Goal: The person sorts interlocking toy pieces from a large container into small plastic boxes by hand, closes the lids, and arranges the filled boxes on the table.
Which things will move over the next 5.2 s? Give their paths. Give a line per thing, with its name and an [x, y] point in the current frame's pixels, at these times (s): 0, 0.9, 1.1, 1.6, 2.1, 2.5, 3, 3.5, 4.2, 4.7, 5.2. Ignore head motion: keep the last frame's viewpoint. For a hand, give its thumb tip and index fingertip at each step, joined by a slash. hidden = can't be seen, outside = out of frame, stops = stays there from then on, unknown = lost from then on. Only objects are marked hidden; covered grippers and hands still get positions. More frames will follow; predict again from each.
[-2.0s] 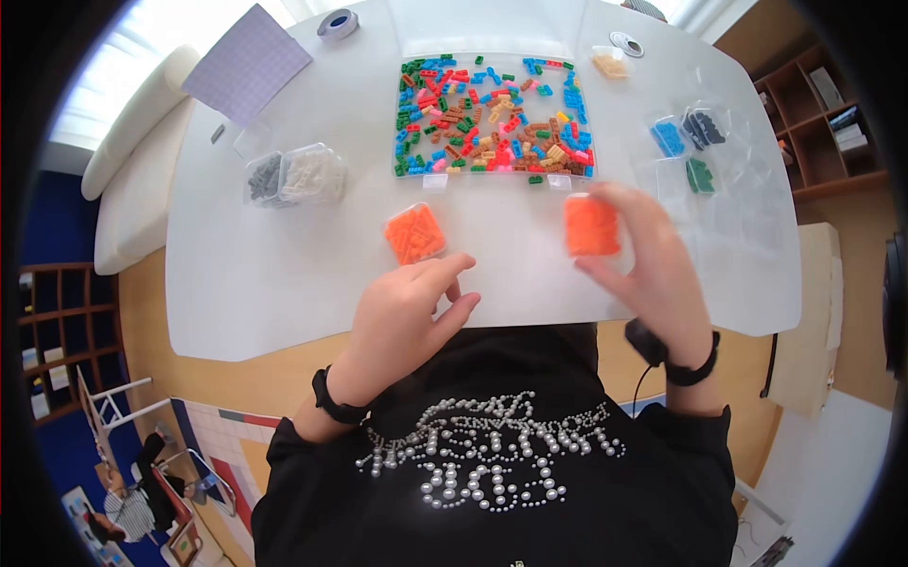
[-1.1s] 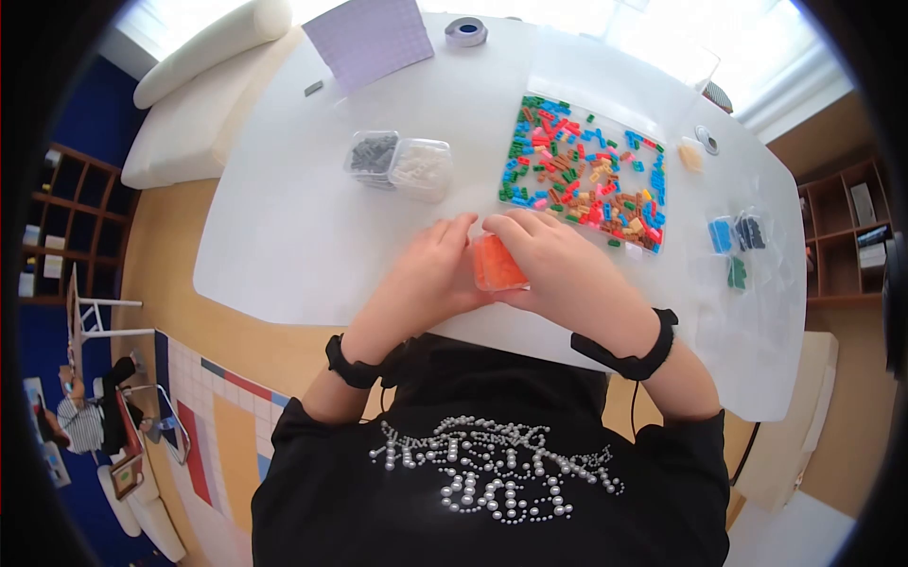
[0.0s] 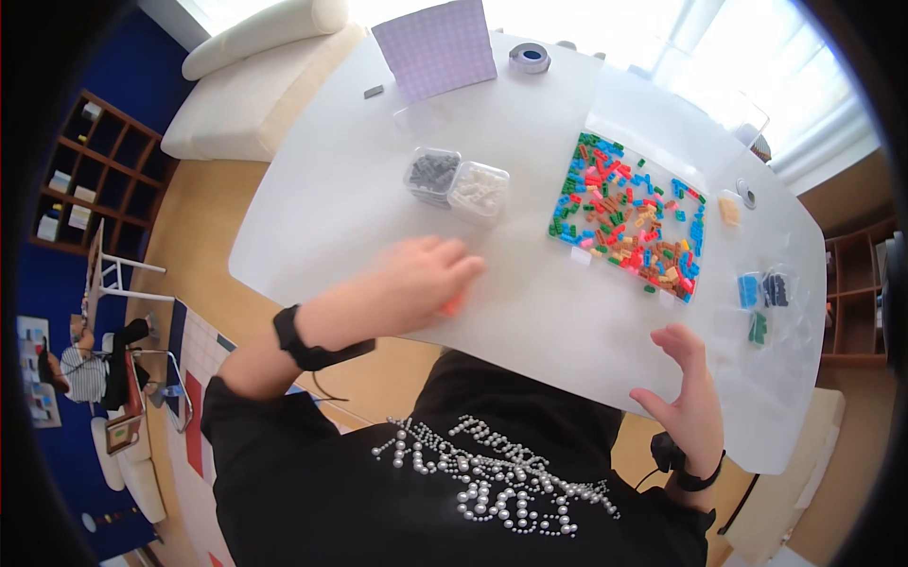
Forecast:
small clear box of orange bricks: [451, 301] [391, 153] stops
small clear box of orange bricks: [450, 309] [395, 171] [395, 168] [393, 168] [392, 166] hidden hidden hidden hidden hidden hidden
small clear box full of blue bricks: [748, 289] [748, 289] [748, 289] [748, 289] [748, 289] [748, 289] [748, 289] [749, 285] [640, 302] [618, 304] [616, 308]
left hand: [444, 298]/[469, 274] [390, 186]/[407, 113] [395, 176]/[397, 107] [399, 179]/[400, 130] [387, 181]/[412, 118] [364, 177]/[372, 106] [614, 411]/[636, 385] [592, 418]/[604, 401] [619, 279]/[645, 297] [615, 315]/[637, 300] [613, 325]/[637, 299]
right hand: [630, 394]/[666, 328] [637, 379]/[668, 315] [636, 378]/[665, 314] [638, 378]/[665, 317] [652, 384]/[680, 330] [728, 402]/[749, 376] [751, 381]/[768, 364] [746, 295]/[757, 275] [643, 335]/[639, 281] [636, 348]/[619, 281] [638, 346]/[613, 285]

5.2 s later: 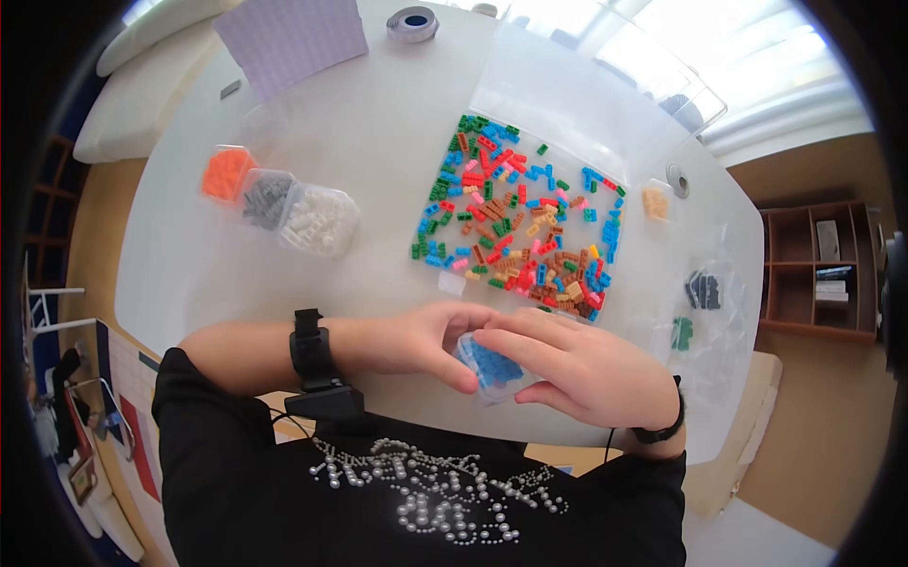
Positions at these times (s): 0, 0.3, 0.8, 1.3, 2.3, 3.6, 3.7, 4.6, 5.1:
small clear box full of blue bricks: [490, 363] [481, 367] [490, 350] [502, 357] [502, 333] stops
few blue toy bricks: hidden hidden hidden hidden [593, 281] [599, 273] [598, 268] [608, 267] [597, 284]
left hand: [480, 397]/[523, 336] [480, 411]/[514, 319] [490, 387]/[519, 330] [485, 400]/[520, 329] [489, 375]/[511, 304] stops
right hand: [516, 411]/[482, 342] [489, 408]/[473, 356] [505, 374]/[491, 337] [563, 262]/[551, 251] [595, 276]/[597, 272] [612, 271]/[613, 260] [604, 272]/[604, 257] [613, 267]/[618, 261] [600, 293]/[601, 278]

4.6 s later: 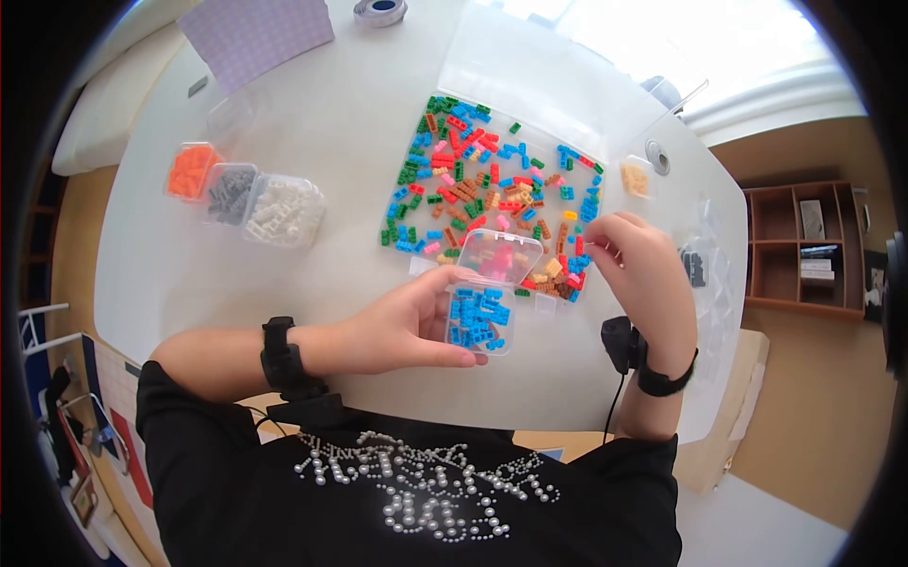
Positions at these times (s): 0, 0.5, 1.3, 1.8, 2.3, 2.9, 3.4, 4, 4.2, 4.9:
small clear box full of blue bricks: [480, 318] [479, 318] [478, 320] [475, 333] [469, 346] stops
small clear box with hinged lid: hidden hidden hidden [631, 325] [639, 323] [506, 422] [468, 358] [477, 312] stops
few blue toy bricks: [587, 245] [576, 264] hidden hidden hidden hidden hidden hidden hidden hidden
few blue toy bricks: hidden hidden hidden hidden hidden hidden hidden [585, 257] [583, 259] [569, 240]
left hand: [467, 364]/[489, 288] [466, 362]/[489, 289] [472, 363]/[494, 291] [468, 354]/[491, 301] [463, 378]/[472, 309] [469, 422]/[499, 366] [459, 379]/[499, 309] [453, 334]/[473, 261] [451, 332]/[469, 264] [453, 325]/[472, 259]
right hand: [593, 245]/[597, 238] [580, 272]/[580, 257] [541, 328]/[535, 289] [524, 388]/[496, 359] [637, 343]/[650, 288] [564, 440]/[542, 416] [564, 348]/[555, 306] [592, 264]/[600, 258] [590, 269]/[598, 263] [570, 248]/[580, 236]

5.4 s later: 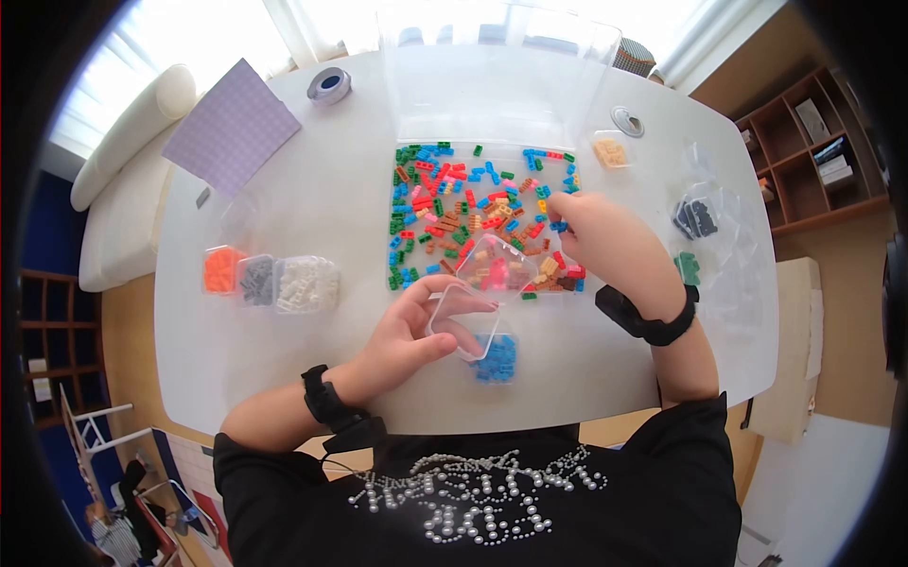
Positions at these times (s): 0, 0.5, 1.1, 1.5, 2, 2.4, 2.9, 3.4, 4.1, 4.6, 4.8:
few blue toy bricks: [559, 225] [474, 303] [475, 298] [475, 300] [475, 297] hidden hidden hidden hidden hidden hidden
few blue toy bricks: hidden hidden [542, 216] [514, 227] [528, 225] [484, 315] hidden hidden hidden hidden hidden
few blue toy bricks: hidden hidden hidden hidden hidden hidden [570, 206] [561, 210] [567, 212] [505, 290] [480, 321]
left hand: [449, 339]/[464, 278] [462, 345]/[466, 280] [466, 344]/[468, 276] [468, 347]/[467, 272] [468, 343]/[470, 275] [467, 345]/[468, 274] [466, 345]/[466, 273] [467, 344]/[465, 274] [465, 344]/[459, 269] [471, 356]/[471, 282] [471, 356]/[472, 283]
right hand: [566, 234]/[563, 219] [532, 275]/[517, 250] [550, 218]/[544, 210] [526, 231]/[518, 221] [530, 235]/[529, 220] [545, 258]/[541, 228] [581, 214]/[578, 202] [579, 220]/[565, 209] [584, 218]/[578, 214] [516, 355]/[497, 338] [548, 295]/[533, 273]

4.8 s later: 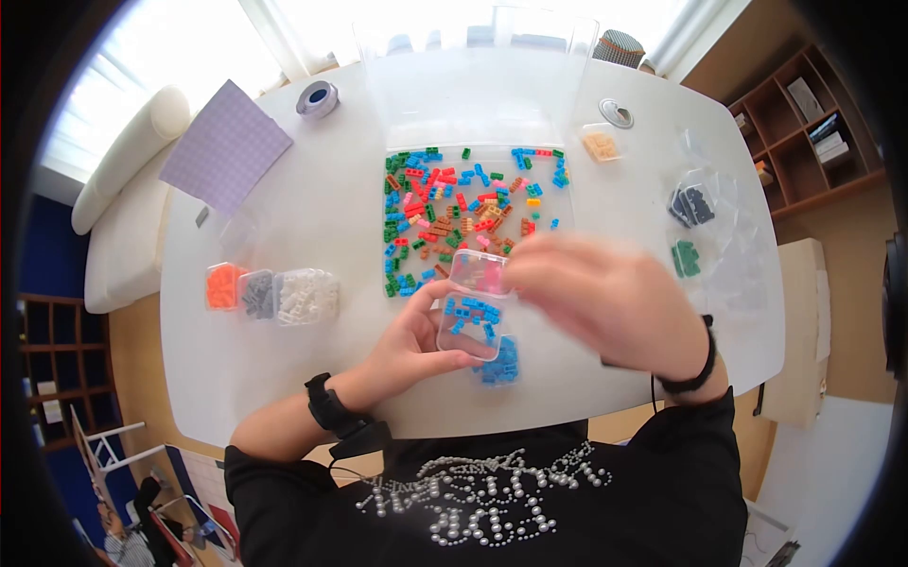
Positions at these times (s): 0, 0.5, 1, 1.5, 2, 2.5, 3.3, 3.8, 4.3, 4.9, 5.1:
few blue toy bricks: [555, 223] [555, 223] [551, 211] [470, 320] hidden hidden hidden hidden hidden hidden hidden
right hand: [537, 293]/[519, 273] [558, 218]/[530, 184] [556, 217]/[552, 204] [515, 319]/[501, 294] [566, 183]/[558, 161] [562, 189]/[554, 179] [563, 176]/[558, 159] [559, 169]/[555, 166] [529, 157]/[530, 156] [514, 153]/[512, 149] [514, 156]/[505, 155]

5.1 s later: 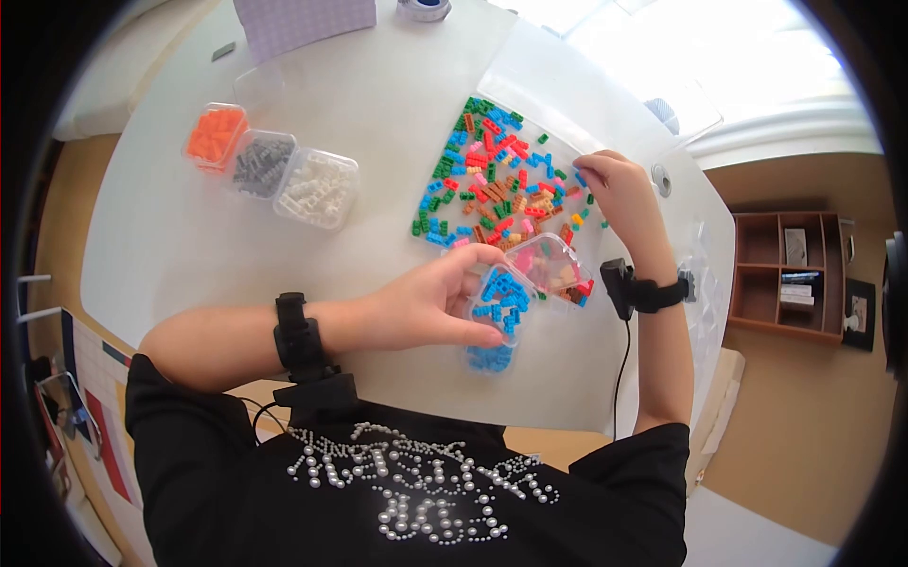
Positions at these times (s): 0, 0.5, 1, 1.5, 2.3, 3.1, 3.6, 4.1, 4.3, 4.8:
small clear box with hinged lid: [499, 303] [498, 304] [498, 304] [498, 306] [498, 305] [498, 304] [499, 304] [503, 301] [503, 305] [563, 376]
few blue toy bricks: [580, 177] [579, 167] [583, 170] [583, 175] [585, 177] [578, 185] [577, 190] [534, 318] hidden hidden
left hand: [498, 340]/[510, 274] [499, 342]/[512, 272] [499, 341]/[510, 271] [496, 344]/[511, 265] [500, 341]/[512, 271] [500, 341]/[512, 273] [499, 341]/[512, 273] [498, 341]/[511, 268] [496, 343]/[510, 267] [510, 401]/[547, 328]
right hand: [590, 170]/[580, 164] [587, 175]/[581, 163] [587, 182]/[581, 163] [587, 182]/[583, 164] [588, 192]/[584, 170] [581, 196]/[576, 180] [583, 194]/[577, 184] [560, 319]/[552, 296] [562, 324]/[567, 301] [592, 350]/[582, 344]

